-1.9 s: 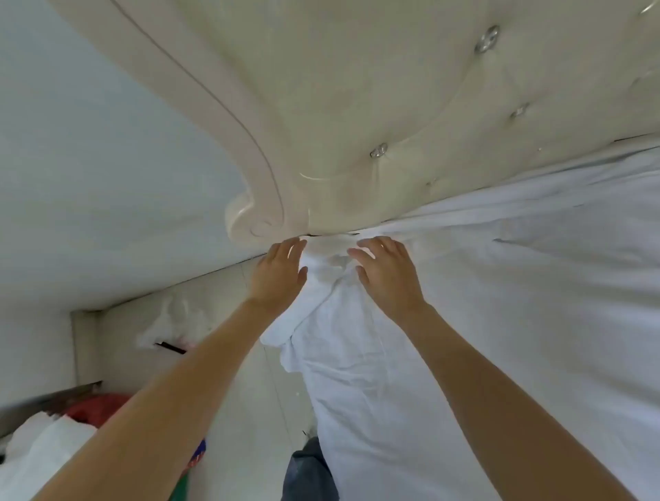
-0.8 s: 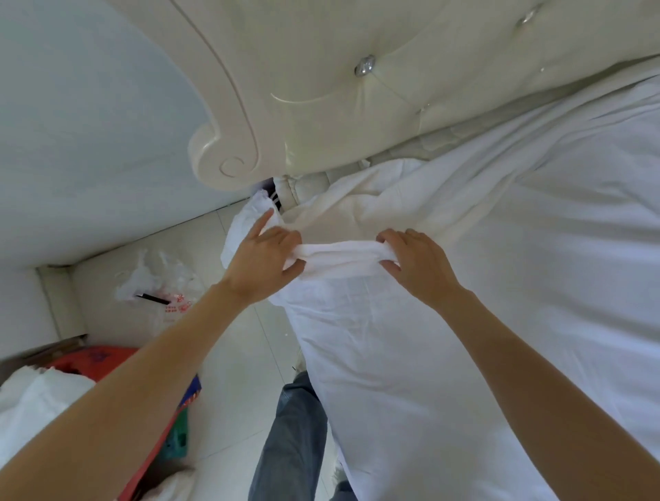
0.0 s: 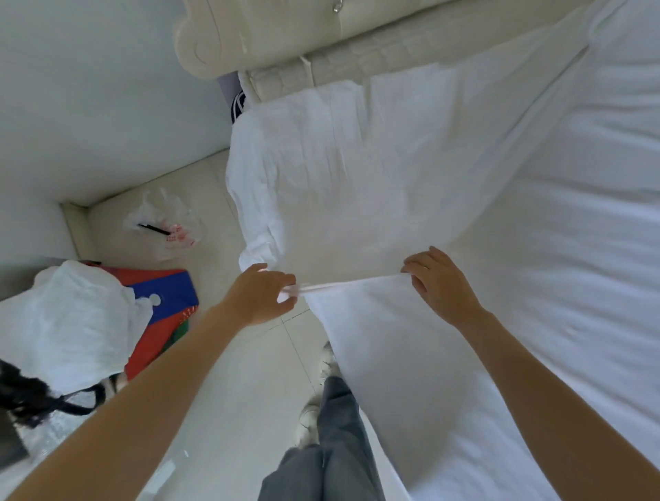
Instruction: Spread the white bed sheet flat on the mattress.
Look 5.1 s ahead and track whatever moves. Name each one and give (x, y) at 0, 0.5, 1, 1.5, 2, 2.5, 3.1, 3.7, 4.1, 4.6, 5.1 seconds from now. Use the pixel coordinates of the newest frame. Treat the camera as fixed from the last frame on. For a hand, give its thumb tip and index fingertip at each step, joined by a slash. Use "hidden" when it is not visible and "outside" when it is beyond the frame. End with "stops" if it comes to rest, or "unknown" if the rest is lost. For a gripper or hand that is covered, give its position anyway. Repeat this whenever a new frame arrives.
white bed sheet: (474, 217) (501, 324) (559, 408) outside outside outside outside outside outside outside (626, 486)
left hand: (296, 290)/(295, 284) (312, 371)/(306, 372) (365, 499)/(354, 477) outside outside outside outside outside outside outside outside
right hand: (420, 276)/(408, 271) (424, 350)/(417, 352) (473, 434)/(466, 437) outside outside outside outside outside outside outside outside

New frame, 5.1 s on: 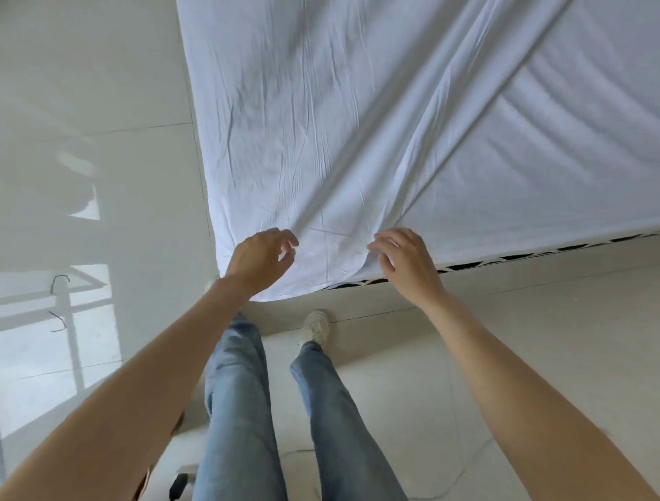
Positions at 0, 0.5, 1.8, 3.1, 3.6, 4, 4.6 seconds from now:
white bed sheet: (412, 129) (412, 129) (424, 128) (487, 91) (487, 91) (487, 91) (560, 66)
left hand: (291, 247)/(295, 243) (421, 125)/(412, 115) (516, 135)/(512, 134) (532, 250)/(522, 244) outside/(659, 102) (635, 65)/(614, 55) outside
right hand: (387, 252)/(373, 248) (506, 129)/(494, 118) (549, 118)/(522, 112) (598, 247)/(586, 239) outside outside/(652, 24) outside

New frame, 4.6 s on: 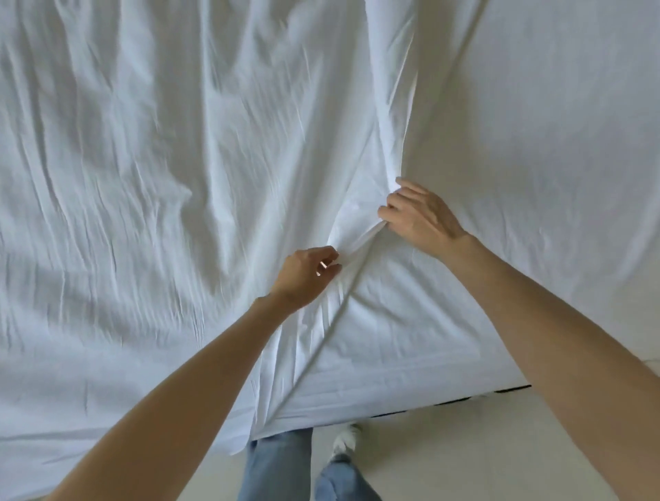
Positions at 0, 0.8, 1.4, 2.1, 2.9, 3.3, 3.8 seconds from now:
white bed sheet: (320, 196) (412, 257) (447, 291) (418, 302) (459, 179) (517, 143) (587, 191)
left hand: (337, 265)/(332, 269) (436, 418)/(432, 413) (421, 424)/(419, 403) (430, 412)/(424, 398) (489, 210)/(457, 191) (588, 190)/(582, 174) outside
right hand: (394, 206)/(395, 215) (529, 402)/(513, 384) (501, 407)/(499, 395) (509, 386)/(507, 386) (503, 181)/(533, 145) (629, 186)/(623, 163) outside

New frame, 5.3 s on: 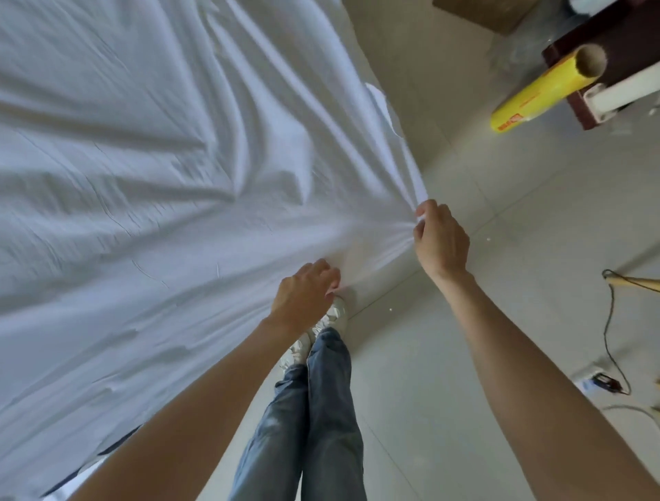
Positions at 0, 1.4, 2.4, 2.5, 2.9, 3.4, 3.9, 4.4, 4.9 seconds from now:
white bed sheet: (175, 196) (128, 202) (128, 202) (128, 202) outside outside outside outside outside
left hand: (331, 284)/(334, 279) (323, 86)/(305, 73) outside outside outside outside outside outside outside
right hand: (424, 221)/(422, 212) (391, 46)/(389, 47) outside outside outside outside outside outside outside

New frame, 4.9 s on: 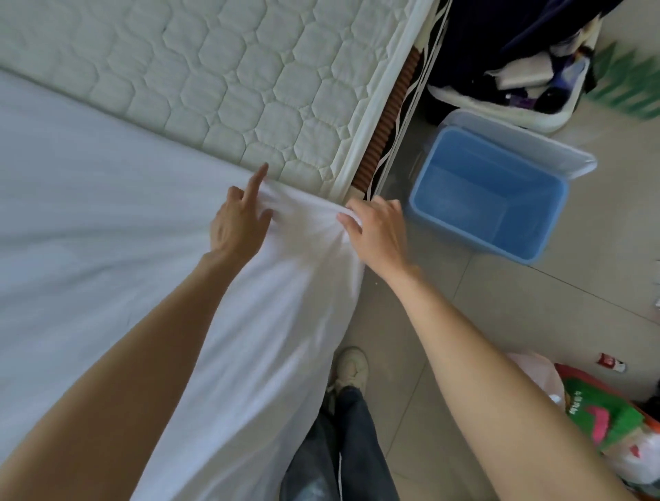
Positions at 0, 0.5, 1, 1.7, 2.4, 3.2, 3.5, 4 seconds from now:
white bed sheet: (144, 269) (132, 295) (132, 295) outside outside outside outside outside
left hand: (266, 205)/(263, 170) (291, 290)/(280, 256) (239, 466)/(240, 429) outside outside outside outside outside
right hand: (341, 212)/(350, 220) (317, 270)/(315, 241) (278, 425)/(260, 403) outside outside outside outside outside

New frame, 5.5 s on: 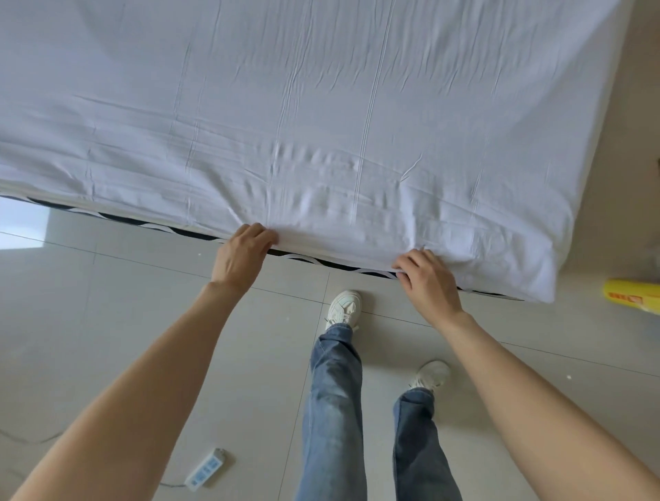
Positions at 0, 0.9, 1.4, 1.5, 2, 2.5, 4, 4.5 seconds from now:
white bed sheet: (309, 129) (345, 129) (375, 111) (399, 103) (498, 150) outside (545, 77) (610, 66)
left hand: (265, 243)/(270, 243) (341, 265)/(341, 263) (400, 255)/(404, 242) (437, 250)/(443, 238) (527, 302)/(547, 274) (629, 237)/(637, 227) (522, 239)/(555, 216) (625, 251)/(619, 234)
right hand: (403, 274)/(400, 269) (442, 281)/(433, 276) (470, 292)/(468, 277) (497, 295)/(503, 283) (560, 286)/(557, 291) outside (557, 255)/(556, 275) (625, 254)/(620, 261)

